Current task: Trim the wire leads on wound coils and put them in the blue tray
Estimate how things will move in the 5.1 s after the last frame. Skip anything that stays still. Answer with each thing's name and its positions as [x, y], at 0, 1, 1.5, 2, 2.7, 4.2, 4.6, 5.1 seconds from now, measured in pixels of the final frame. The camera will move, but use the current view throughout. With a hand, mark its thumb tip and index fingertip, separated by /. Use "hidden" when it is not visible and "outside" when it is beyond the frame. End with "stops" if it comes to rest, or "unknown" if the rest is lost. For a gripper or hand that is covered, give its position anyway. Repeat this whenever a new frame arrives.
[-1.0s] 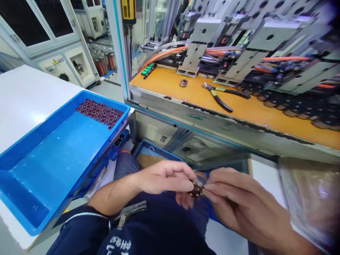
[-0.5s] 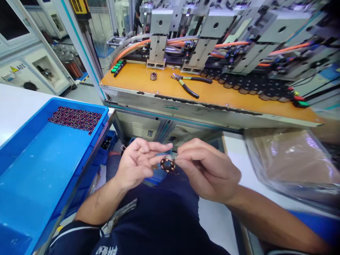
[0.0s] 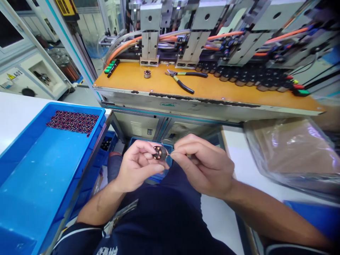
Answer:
wound coil with wire leads: [160, 153] [159, 155] [167, 150] [162, 155] [156, 156] [138, 146] [143, 147] [142, 148]
cutting pliers with green and black handles: [179, 77] [179, 77] [179, 77] [179, 77] [179, 77] [176, 156] [167, 170] [165, 168]
left hand: [163, 168]/[154, 155] [155, 163]/[154, 156] [161, 166]/[157, 144] [166, 166]/[168, 151] [158, 164]/[165, 156] [141, 154]/[142, 147] [145, 156]/[146, 148] [145, 157]/[146, 149]
right hand: [174, 153]/[174, 161] [160, 163]/[156, 155] [168, 156]/[170, 155] [170, 165]/[169, 160] [176, 161]/[173, 168] [180, 170]/[172, 151] [172, 189]/[161, 161] [172, 186]/[161, 159]

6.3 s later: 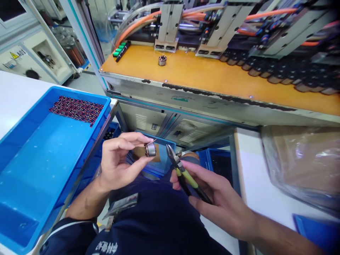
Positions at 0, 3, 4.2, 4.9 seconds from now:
wound coil with wire leads: [150, 149] [84, 130] hidden hidden
wound coil with wire leads: [162, 60] [162, 60] [139, 85] [152, 138]
cutting pliers with green and black handles: [181, 172] [193, 70] [203, 51] [202, 66]
left hand: [151, 162]/[135, 150] [94, 131]/[87, 123] [149, 86]/[134, 72] [162, 151]/[153, 121]
right hand: [188, 195]/[180, 162] [189, 74]/[195, 70] [187, 64]/[189, 59] [203, 138]/[204, 127]

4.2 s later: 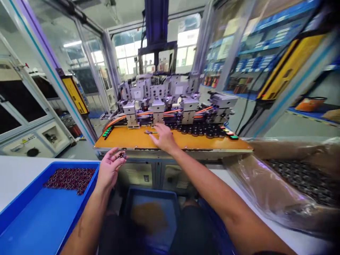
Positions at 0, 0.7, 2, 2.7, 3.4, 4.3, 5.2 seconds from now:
wound coil with wire leads: [122, 155] [134, 192] [145, 210] [148, 215] [147, 220] [150, 226] [147, 234]
left hand: [126, 157]/[119, 148] [137, 201]/[125, 180] [142, 219]/[130, 188] [144, 225]/[142, 202] [141, 225]/[141, 207] [145, 234]/[145, 213] [144, 254]/[144, 219]
right hand: [149, 137]/[151, 134] [164, 185]/[163, 177] [143, 204]/[148, 209] [144, 204]/[153, 215] [153, 216]/[161, 219] [146, 214]/[150, 223] [146, 225]/[150, 235]

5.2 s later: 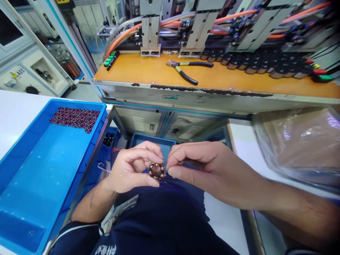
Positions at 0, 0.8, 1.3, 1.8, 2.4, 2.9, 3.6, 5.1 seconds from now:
wound coil with wire leads: [156, 170] [157, 170] [163, 157] [163, 150] [158, 153] [158, 155] [157, 151] [153, 143]
left hand: [162, 193]/[164, 163] [159, 185]/[165, 163] [166, 178]/[166, 145] [160, 167]/[160, 146] [157, 156]/[161, 153] [141, 162]/[138, 151] [141, 154]/[141, 144] [159, 156]/[149, 142]
right hand: [165, 169]/[171, 178] [170, 172]/[167, 170] [173, 157]/[172, 161] [174, 152]/[172, 157] [166, 153]/[166, 155] [166, 149]/[165, 153] [165, 146]/[164, 151] [164, 144]/[168, 155]

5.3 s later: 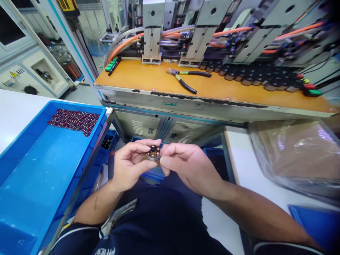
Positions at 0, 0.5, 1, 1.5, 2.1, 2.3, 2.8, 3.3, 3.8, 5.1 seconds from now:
wound coil with wire leads: [154, 154] [162, 147] [157, 152] [154, 155] [149, 159] [143, 156] [124, 146] [127, 143] [133, 148] [132, 151]
cutting pliers with green and black handles: [182, 76] [182, 76] [182, 76] [182, 76] [182, 76] [182, 76] [178, 75] [186, 138] [158, 168] [163, 168]
left hand: [156, 166]/[149, 151] [132, 134]/[135, 131] [161, 161]/[161, 143] [156, 163]/[156, 150] [150, 167]/[156, 159] [142, 165]/[148, 159] [127, 154]/[127, 147] [130, 152]/[130, 145] [135, 156]/[137, 149] [136, 160]/[130, 155]
right hand: [158, 159]/[165, 166] [159, 154]/[161, 146] [160, 164]/[161, 155] [167, 156]/[166, 162] [159, 154]/[165, 166] [161, 163]/[168, 171] [168, 84]/[177, 82] [184, 150]/[177, 131] [165, 191]/[149, 159] [166, 186]/[152, 161]

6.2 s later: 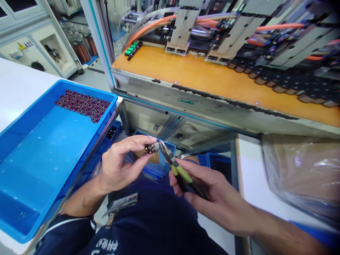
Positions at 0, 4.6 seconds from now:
right hand: [184, 193]/[172, 161] outside

